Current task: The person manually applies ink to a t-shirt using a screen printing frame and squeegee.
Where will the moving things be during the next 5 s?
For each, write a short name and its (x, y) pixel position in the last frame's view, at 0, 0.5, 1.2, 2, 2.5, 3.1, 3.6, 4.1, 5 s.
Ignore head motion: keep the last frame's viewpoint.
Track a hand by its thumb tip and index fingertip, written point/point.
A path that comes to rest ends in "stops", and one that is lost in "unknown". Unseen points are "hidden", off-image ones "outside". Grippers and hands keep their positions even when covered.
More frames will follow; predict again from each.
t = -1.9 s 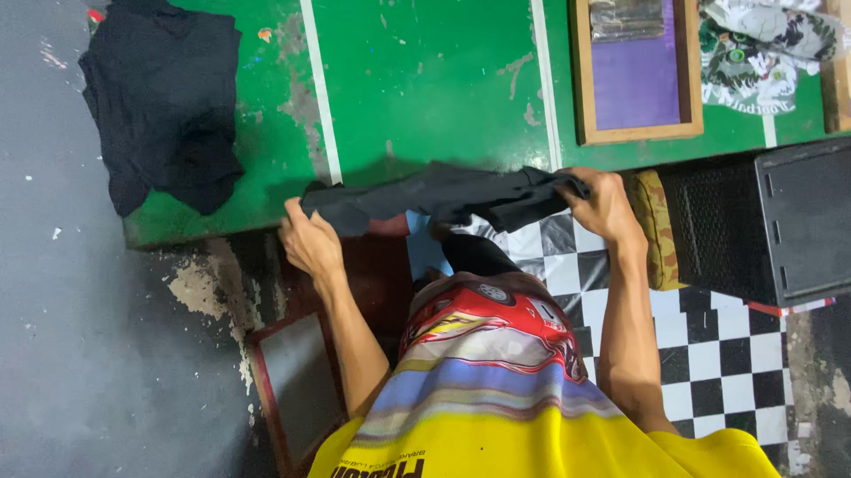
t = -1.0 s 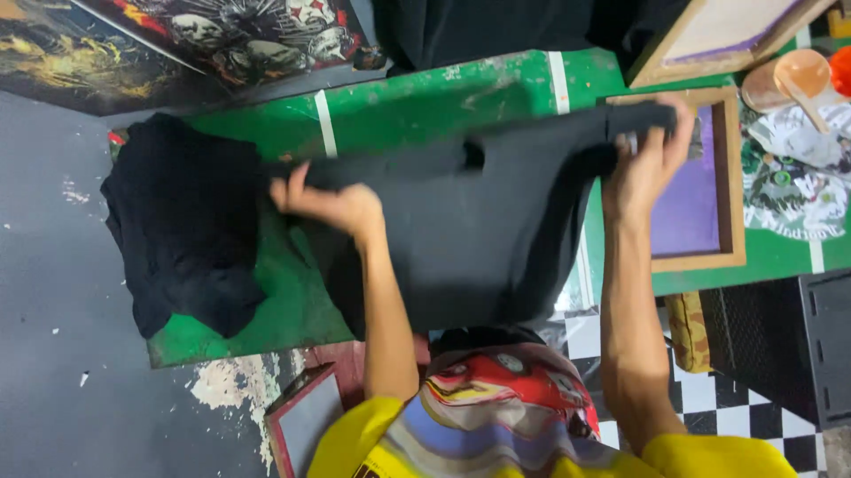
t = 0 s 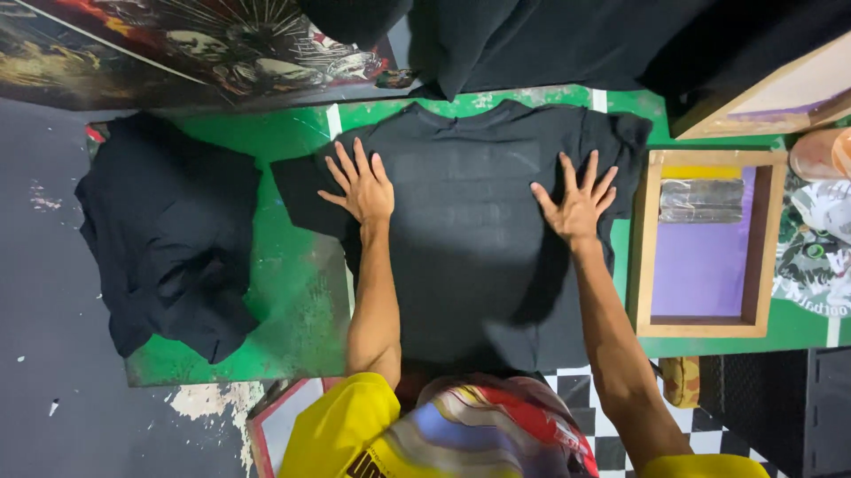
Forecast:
black t-shirt: (472, 236) (471, 233) (463, 245) (471, 255) (463, 243) (458, 238) (455, 231) (470, 223) (481, 226)
left hand: (375, 155)/(354, 137) (394, 255)/(380, 252) (377, 311)/(371, 313) (370, 335)/(359, 328) (364, 307)/(348, 301) (391, 174)/(376, 147) (403, 242)/(384, 215) (412, 322)/(391, 296) (422, 310)/(403, 293)
right hand: (531, 190)/(564, 156) (440, 146)/(443, 136) (387, 130)/(393, 124) (361, 163)/(371, 127) (509, 262)/(529, 240) (486, 229)/(520, 196) (492, 271)/(519, 238) (569, 319)/(588, 314) (566, 341)/(576, 343)

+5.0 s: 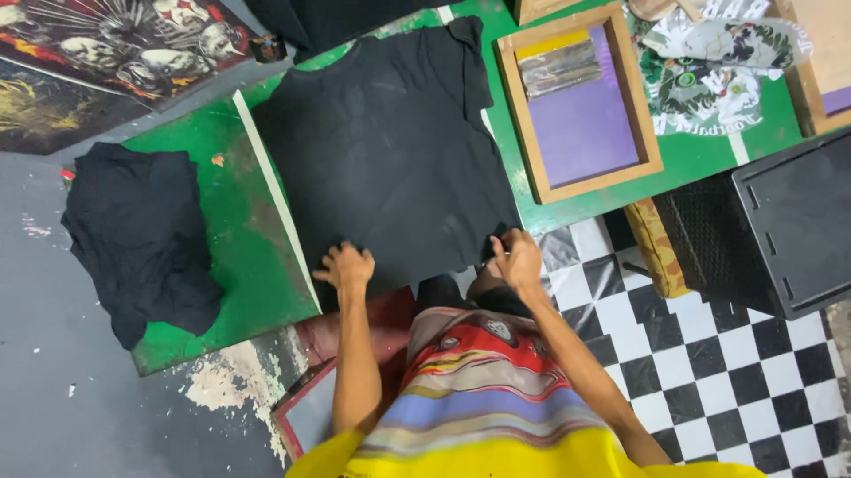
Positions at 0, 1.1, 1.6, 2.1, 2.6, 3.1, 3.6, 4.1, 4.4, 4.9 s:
black t-shirt: (388, 162) (410, 183) (386, 185) (397, 180) (390, 175) (386, 174) (383, 178) stops
left hand: (366, 253)/(347, 243) (431, 53)/(426, 43) (384, 69)/(382, 70) (397, 39)/(389, 25) (334, 268)/(312, 269) (333, 275)/(314, 276) (318, 272)/(316, 274) (328, 261)/(307, 254) (330, 184)/(307, 170) (331, 167)/(308, 152)
right hand: (492, 242)/(504, 242) (505, 249)/(510, 250) (492, 266)/(496, 268) (496, 246)/(509, 242) (487, 235)/(494, 238) (483, 230)/(498, 228) (481, 220)/(493, 214) (468, 217)/(482, 200) (414, 173)/(431, 138) (397, 174)/(406, 134)

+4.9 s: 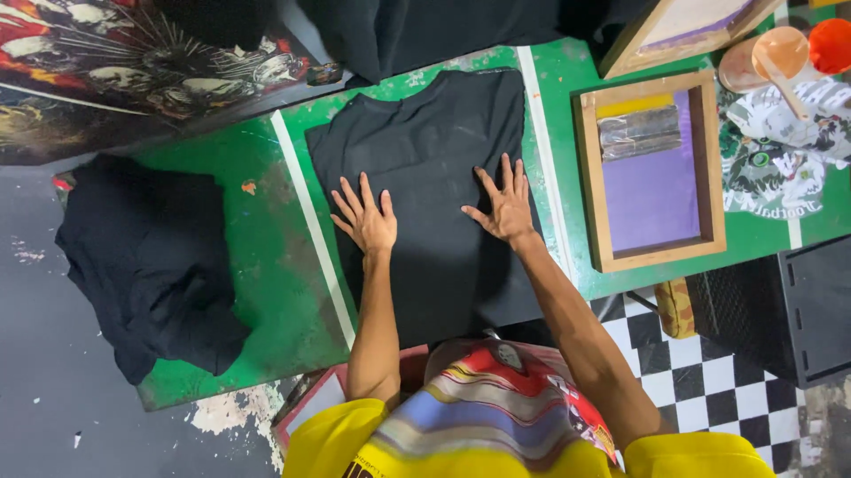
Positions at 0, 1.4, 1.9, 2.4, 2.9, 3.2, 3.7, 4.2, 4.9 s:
small wooden screen frame with purple mesh: (649, 171) (653, 182) (650, 191) (623, 206) (459, 214) (434, 212) stops
squeegee with yellow blade: (638, 127) (638, 127) (638, 127) (638, 127) (638, 127) (638, 127) (638, 127) (638, 127) (420, 170)
left hand: (386, 193)/(362, 174) (626, 201)/(588, 199) (618, 203)/(591, 203) (580, 215)/(559, 215) (418, 238)/(402, 242) (393, 236)/(377, 243) (393, 235)/(377, 241) (399, 236)/(368, 222) (412, 194)/(426, 163)
right hand: (462, 211)/(477, 168) (724, 205)/(750, 176) (717, 208)/(734, 190) (684, 227)/(703, 211) (519, 239)/(536, 222) (490, 234)/(506, 214) (489, 236)/(505, 215) (486, 237)/(504, 206) (491, 226)/(492, 203)

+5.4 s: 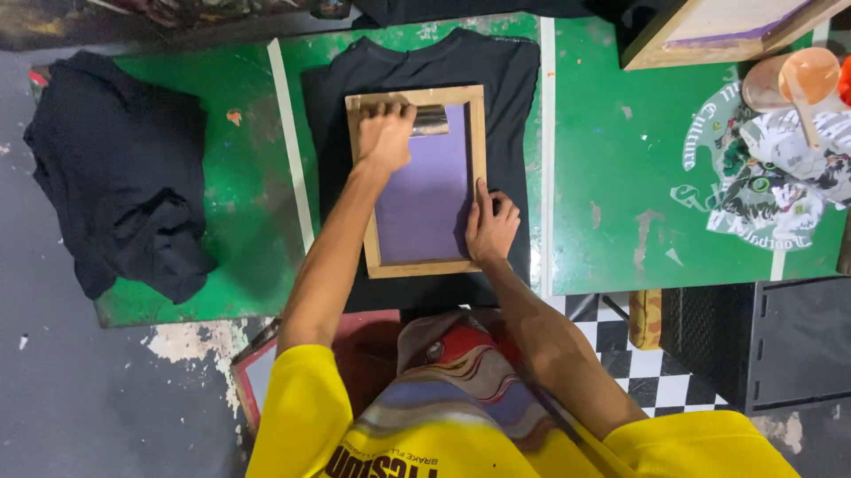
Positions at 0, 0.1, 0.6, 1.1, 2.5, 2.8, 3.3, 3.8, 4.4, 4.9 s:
squeegee with yellow blade: (408, 119) (409, 117) (411, 149) (417, 218) (411, 141) (413, 163) (415, 233) (416, 137) (421, 244) (410, 138)
left hand: (401, 140)/(411, 109) (401, 136)/(408, 100) (408, 168)/(412, 134) (420, 234)/(419, 215) (406, 158)/(407, 134) (412, 169)/(410, 146) (417, 247)/(418, 223) (416, 149)/(421, 120) (422, 250)/(424, 224) (411, 146)/(414, 120)

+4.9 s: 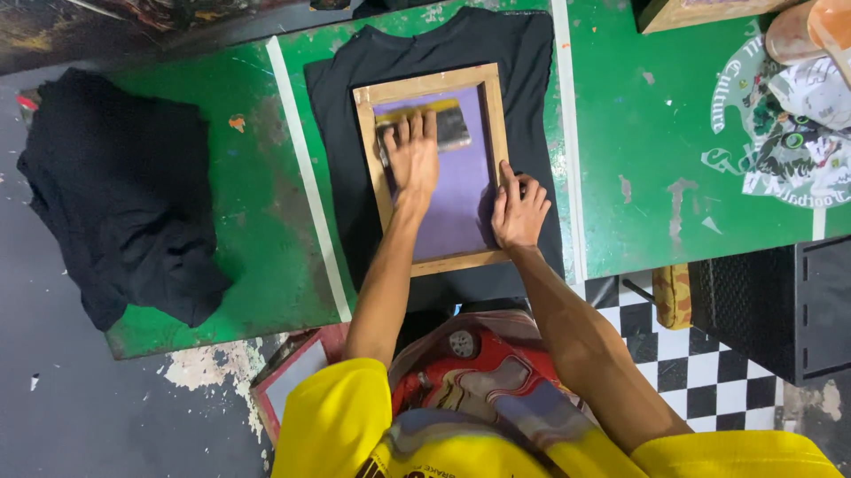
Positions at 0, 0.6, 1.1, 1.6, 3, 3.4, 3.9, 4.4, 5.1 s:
small wooden screen frame with purple mesh: (436, 169) (438, 169) (433, 172) (437, 172) (430, 202) (433, 211) (438, 210) (437, 201) (442, 192)
squeegee with yellow blade: (424, 130) (442, 234) (431, 124) (426, 132) stops
left hand: (425, 138)/(427, 110) (445, 254)/(444, 218) (430, 150)/(439, 107) (438, 227)/(424, 172) (386, 291)/(389, 270) (383, 296)/(385, 271) (388, 297)/(390, 270) (401, 295)/(400, 270) (425, 190)/(430, 147)
right hand: (502, 190)/(506, 163) (503, 191)/(505, 164) (501, 195)/(505, 167) (498, 193)/(502, 167) (492, 276)/(495, 251) (495, 284)/(500, 254) (497, 283)/(501, 255) (489, 279)/(491, 254) (505, 210)/(518, 189)

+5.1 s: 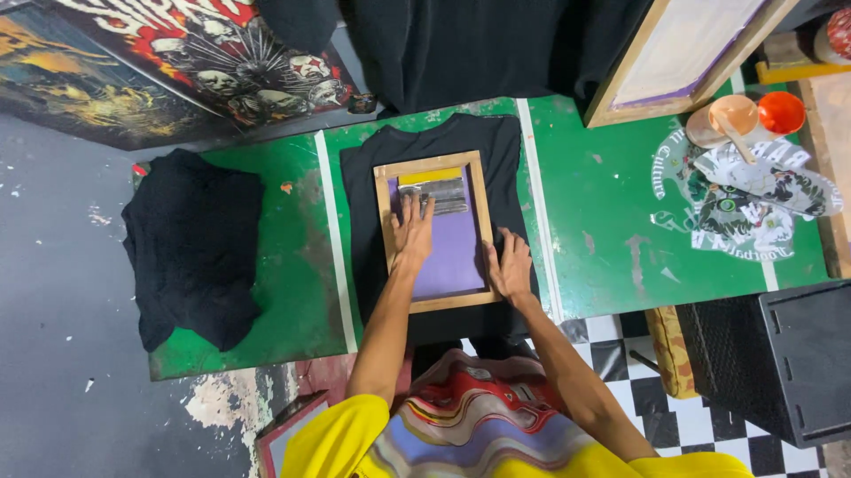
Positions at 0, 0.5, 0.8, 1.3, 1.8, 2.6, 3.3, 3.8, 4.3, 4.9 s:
squeegee with yellow blade: (432, 193) (434, 194) (431, 182) (435, 234) (442, 248) (443, 281) (438, 196) (446, 289) (430, 195) (439, 291)
left hand: (425, 233)/(430, 198) (424, 221)/(436, 183) (435, 204)/(432, 166) (437, 242)/(438, 220) (445, 258)/(444, 247) (445, 292)/(446, 268) (438, 208)/(440, 183) (448, 300)/(450, 275) (432, 211)/(432, 181) (440, 305)/(442, 277)

